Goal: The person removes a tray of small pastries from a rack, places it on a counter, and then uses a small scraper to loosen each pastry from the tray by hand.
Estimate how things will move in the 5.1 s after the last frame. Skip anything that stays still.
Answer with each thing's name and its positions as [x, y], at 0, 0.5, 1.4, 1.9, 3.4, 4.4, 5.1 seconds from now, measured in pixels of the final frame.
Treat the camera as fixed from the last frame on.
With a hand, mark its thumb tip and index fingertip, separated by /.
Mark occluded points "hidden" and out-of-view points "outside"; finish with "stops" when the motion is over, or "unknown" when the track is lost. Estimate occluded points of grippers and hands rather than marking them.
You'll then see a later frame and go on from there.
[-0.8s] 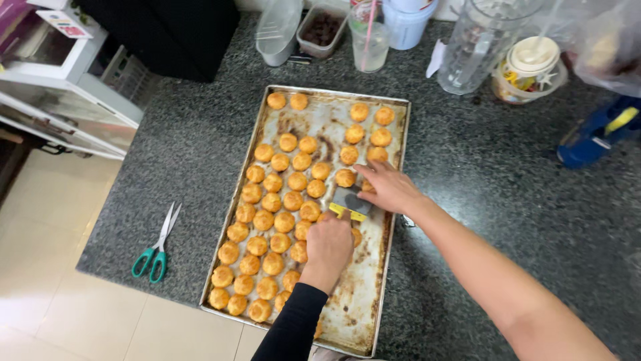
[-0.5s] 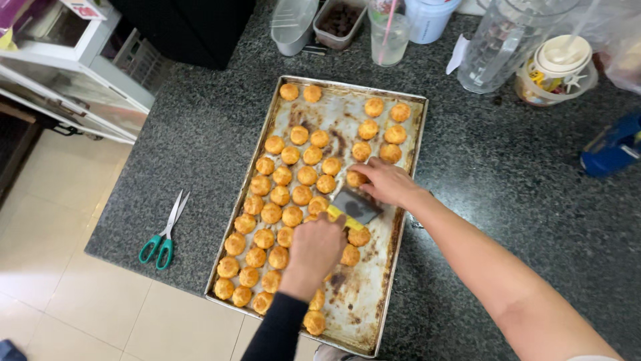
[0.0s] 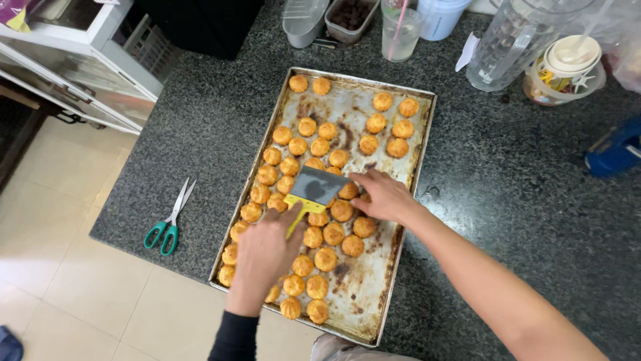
yellow-handled metal scraper: [309, 200] [382, 189] [361, 184] [306, 179] [364, 160] [371, 145] [384, 130]
small golden pastry: [369, 144] [369, 144] [365, 160] [351, 174] hidden hidden hidden
small golden pastry: [398, 147] [398, 147] [386, 179] hidden [371, 190] stops
small golden pastry: [376, 123] [376, 123] [376, 123] [376, 123] [367, 137] hidden hidden
left hand: [302, 224]/[298, 203] [379, 208]/[376, 198] [352, 199]/[354, 189] [302, 201]/[297, 183] [354, 175]/[357, 165] [366, 163]/[365, 152] [380, 150]/[380, 135]
right hand: [354, 202]/[351, 174] [422, 201]/[437, 171] [367, 172]/[360, 149] [354, 186]/[346, 162] [373, 152]/[361, 131] [419, 126]/[425, 109] [389, 117]/[379, 96]

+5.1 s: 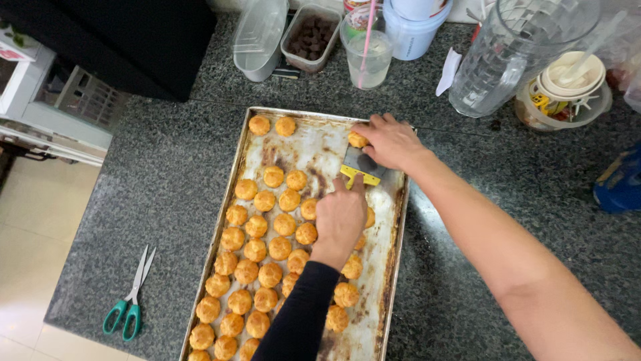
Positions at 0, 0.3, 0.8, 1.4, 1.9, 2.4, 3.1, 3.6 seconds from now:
yellow-handled metal scraper: [361, 172] [332, 200] [274, 220] [219, 299] outside [72, 291] [98, 285] [98, 285]
metal baking tray of pastries: [303, 241] [303, 241] [303, 241] [303, 241] [303, 241] [303, 241] [327, 268] [313, 321]
small golden pastry: [318, 266] [318, 266] [318, 266] [318, 266] [318, 266] [318, 266] [327, 284] [334, 298]
small golden pastry: [351, 267] [351, 267] [351, 267] [351, 267] [351, 267] [351, 267] [363, 275] [372, 282]
small golden pastry: hidden hidden [327, 239] [327, 239] [327, 239] [327, 239] [330, 253] [332, 264]
small golden pastry: [358, 241] [358, 241] [358, 241] [358, 241] [358, 241] [358, 241] [361, 248] [363, 254]
small golden pastry: hidden hidden [337, 227] [337, 227] [337, 227] [337, 227] [337, 227] [330, 247]
small golden pastry: [367, 218] [367, 218] [367, 218] [367, 218] [367, 218] [367, 218] [367, 218] [321, 336]
small golden pastry: [358, 138] [351, 150] [330, 176] [317, 221] [317, 221] [317, 221] [317, 221] [301, 250]
small golden pastry: [382, 163] [382, 163] [382, 163] [382, 163] [382, 163] [382, 163] [382, 163] [352, 183]
left hand: [357, 195]/[357, 177] [323, 222]/[324, 203] [271, 249]/[267, 224] [219, 335]/[202, 302] outside [80, 310]/[67, 290] [242, 261]/[246, 249] [248, 324]/[251, 324]
right hand: [366, 152]/[353, 129] [358, 164]/[347, 141] [338, 184]/[327, 167] [320, 195]/[315, 187] [176, 277]/[187, 276] [173, 250]/[191, 266] [280, 291]/[288, 319] outside

